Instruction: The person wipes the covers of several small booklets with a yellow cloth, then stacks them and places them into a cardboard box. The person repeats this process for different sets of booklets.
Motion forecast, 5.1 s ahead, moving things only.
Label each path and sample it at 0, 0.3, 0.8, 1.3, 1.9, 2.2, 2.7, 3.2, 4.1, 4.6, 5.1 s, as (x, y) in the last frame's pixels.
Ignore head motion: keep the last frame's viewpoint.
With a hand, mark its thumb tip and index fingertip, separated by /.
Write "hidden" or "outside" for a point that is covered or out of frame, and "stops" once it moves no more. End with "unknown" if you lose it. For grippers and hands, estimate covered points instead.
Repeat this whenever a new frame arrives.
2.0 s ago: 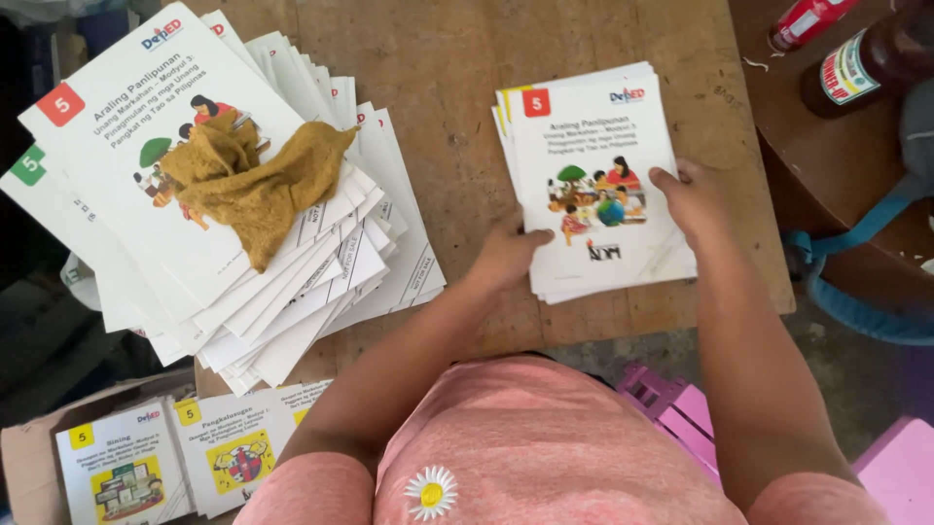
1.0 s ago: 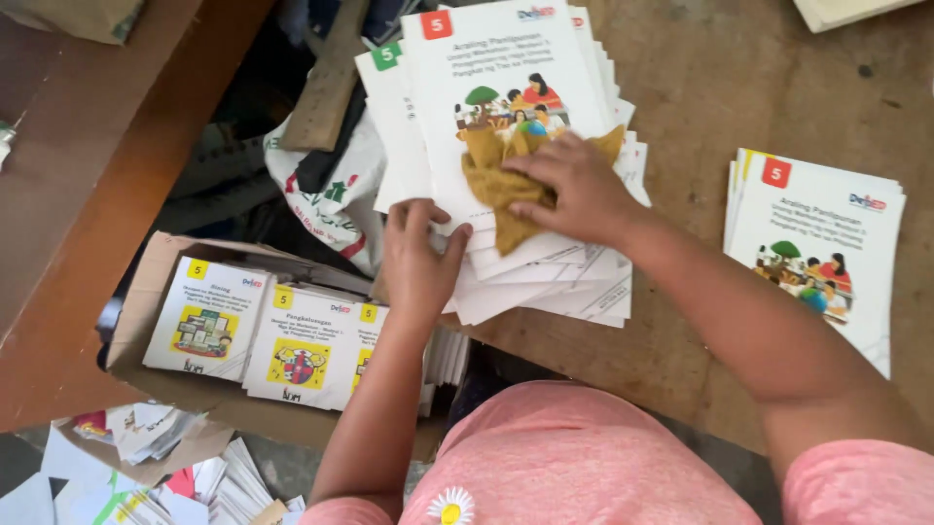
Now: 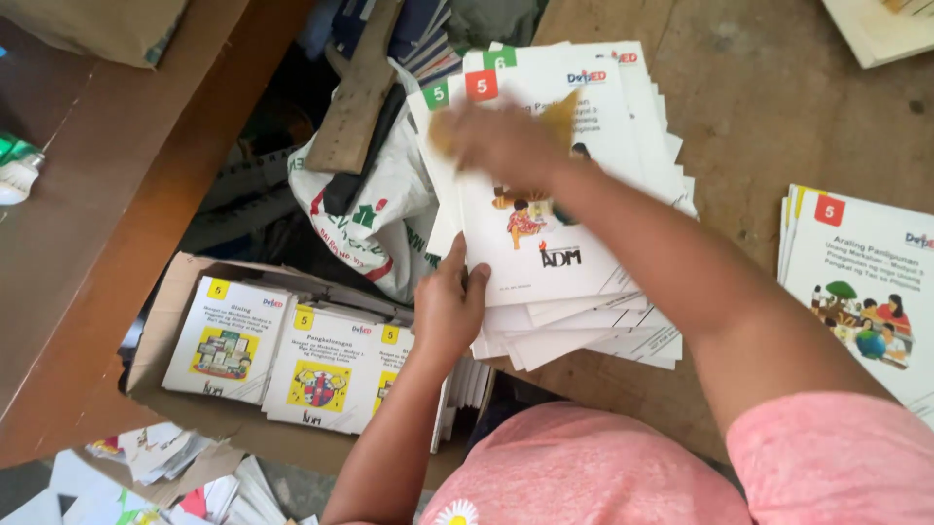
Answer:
yellow cloth: (504, 131) (527, 158) (779, 163) (864, 81) (483, 228) (594, 54) (582, 181) (608, 194) (608, 194) (566, 119) (563, 47)
Araling Panlipunan booklet with red tab: (543, 182) (541, 168) (532, 175) (564, 98) (549, 168) (549, 186) (397, 102) outside (877, 310) stops
Mathematics booklet with green tab: hidden hidden (581, 166) (581, 166) (581, 166) (581, 166) (581, 166) (581, 166) (581, 166) (564, 186) (565, 190)
left hand: (482, 266)/(459, 233) (473, 258)/(459, 229) (473, 251)/(447, 204) (584, 215)/(588, 204) (555, 299)/(564, 296) (545, 305)/(561, 297) (239, 218)/(212, 189) (749, 312)/(743, 277) (524, 252)/(463, 222) (483, 276)/(463, 252) (485, 277)/(465, 251)
right hand: (459, 148)/(441, 119) (477, 183)/(465, 146) (803, 143)/(786, 132) outside/(899, 36) (474, 234)/(446, 199) (594, 68)/(596, 36) (590, 189)/(592, 128) outside (703, 243)/(716, 172) (546, 155)/(538, 122) (548, 68)/(547, 40)

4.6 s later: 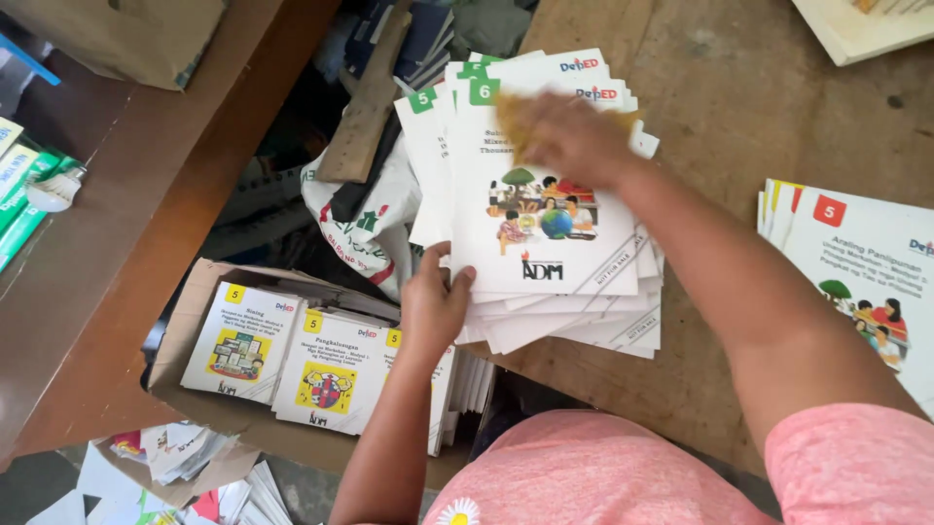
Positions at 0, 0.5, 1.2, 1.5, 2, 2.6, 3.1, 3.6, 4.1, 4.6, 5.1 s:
yellow cloth: (543, 125) (541, 62) (613, 112) (563, 132) (560, 69) (877, 72) (560, 128) (521, 70) (615, 80) (607, 160) (701, 226)
Mathematics booklet with green tab: (543, 187) (544, 190) (545, 187) (546, 194) (540, 191) (483, 103) (514, 188) (510, 185) (526, 183) (386, 77) (754, 181)
left hand: (468, 272)/(451, 250) (470, 273)/(452, 248) (476, 281)/(459, 251) (474, 293)/(457, 256) (467, 296)/(459, 261) (447, 187)/(451, 173) (538, 298)/(545, 297) (538, 299)/(542, 295) (533, 301)/(542, 295) (227, 122)/(242, 151) (621, 241)/(602, 191)
right hand: (524, 158)/(518, 129) (530, 82)/(529, 57) (609, 143)/(606, 128) (558, 168)/(560, 145) (556, 93)/(559, 79) (890, 20)/(867, 33) (555, 156)/(552, 156) (507, 105)/(514, 85) (614, 97)/(614, 93) (589, 151)/(599, 118) (816, 239)/(846, 193)

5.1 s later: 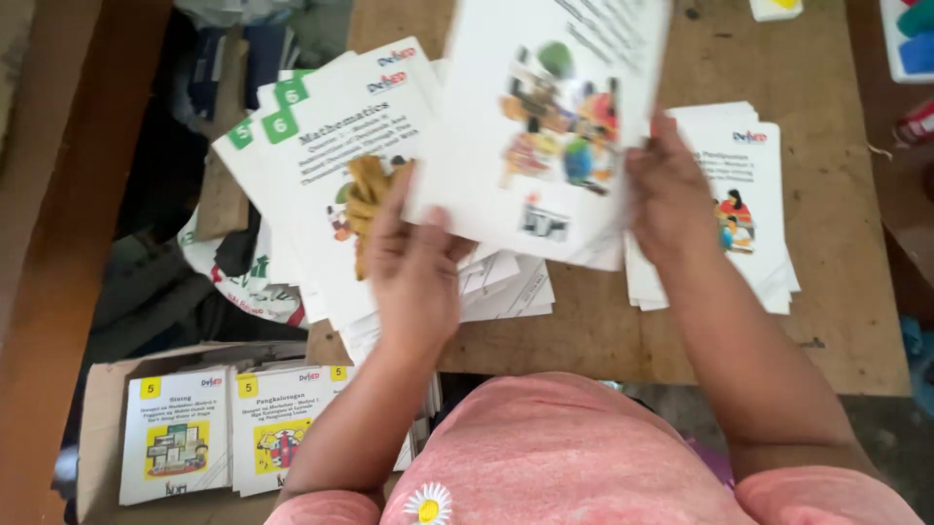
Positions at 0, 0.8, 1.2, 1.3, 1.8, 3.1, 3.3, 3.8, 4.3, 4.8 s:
yellow cloth: (368, 207) (368, 207) (282, 272) (268, 250) (247, 89) (520, 28) (367, 200) (319, 125) (378, 117) (377, 188)
Mathematics booklet with green tab: (547, 117) (697, 194) (690, 198) stops
Mathematics booklet with green tab: (350, 182) (350, 182) (331, 190) (328, 191) (315, 194) (262, 166) (308, 182) (292, 190) (306, 195) (69, 188)
left hand: (441, 213)/(412, 170) (484, 274)/(480, 287) (353, 294)/(310, 275) (351, 296)/(312, 275) (351, 296)/(313, 272) (392, 263)/(417, 244) (420, 296)/(429, 289) (413, 295)/(423, 291) (408, 297)/(416, 287) outside
right hand: (629, 152)/(643, 102) (666, 169)/(688, 124) (350, 297)/(324, 268) (330, 252)/(321, 245) (297, 121)/(287, 95) (545, 32)/(538, 11) (394, 205)/(382, 199) (359, 142)/(353, 133) (405, 149)/(403, 129) (390, 214)/(377, 152)

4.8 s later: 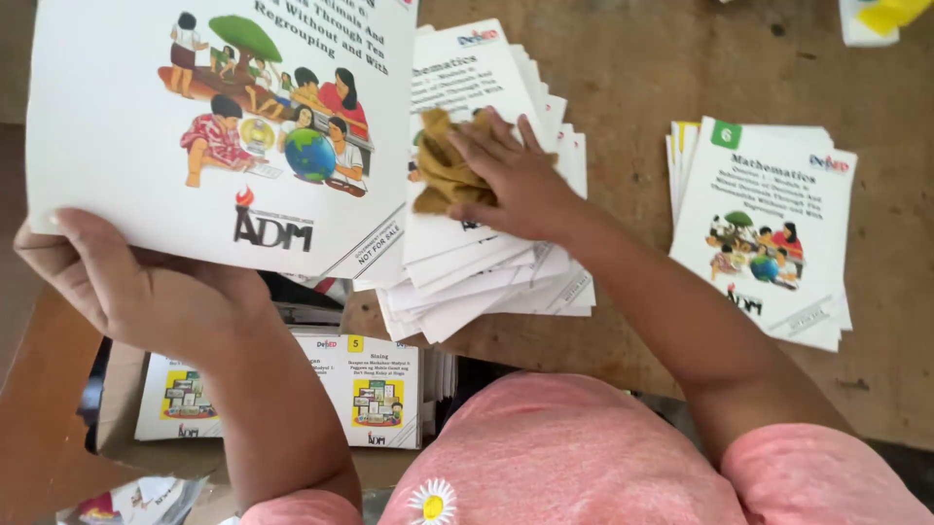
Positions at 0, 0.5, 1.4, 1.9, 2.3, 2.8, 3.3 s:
yellow cloth: (450, 165) (474, 178) stops
small stack of booklets: (759, 233) (759, 233) (756, 231) (811, 258) (832, 269) (819, 261) (821, 266)
Mathematics booklet with green tab: (226, 109) (764, 177) (766, 233) (793, 282) (807, 288) (797, 278) (821, 286)
left hand: (80, 215)/(93, 230) (646, 281)/(640, 238) (724, 240)/(674, 210) (687, 280)/(657, 233) (696, 284)/(673, 236) (692, 274)/(666, 246) (675, 321)/(655, 303)
right hand: (458, 192)/(453, 129) (811, 229)/(851, 173) (800, 244)/(820, 241) (853, 299)/(873, 242) (854, 308)/(898, 251) (795, 300)/(830, 259) (822, 310)/(854, 259)

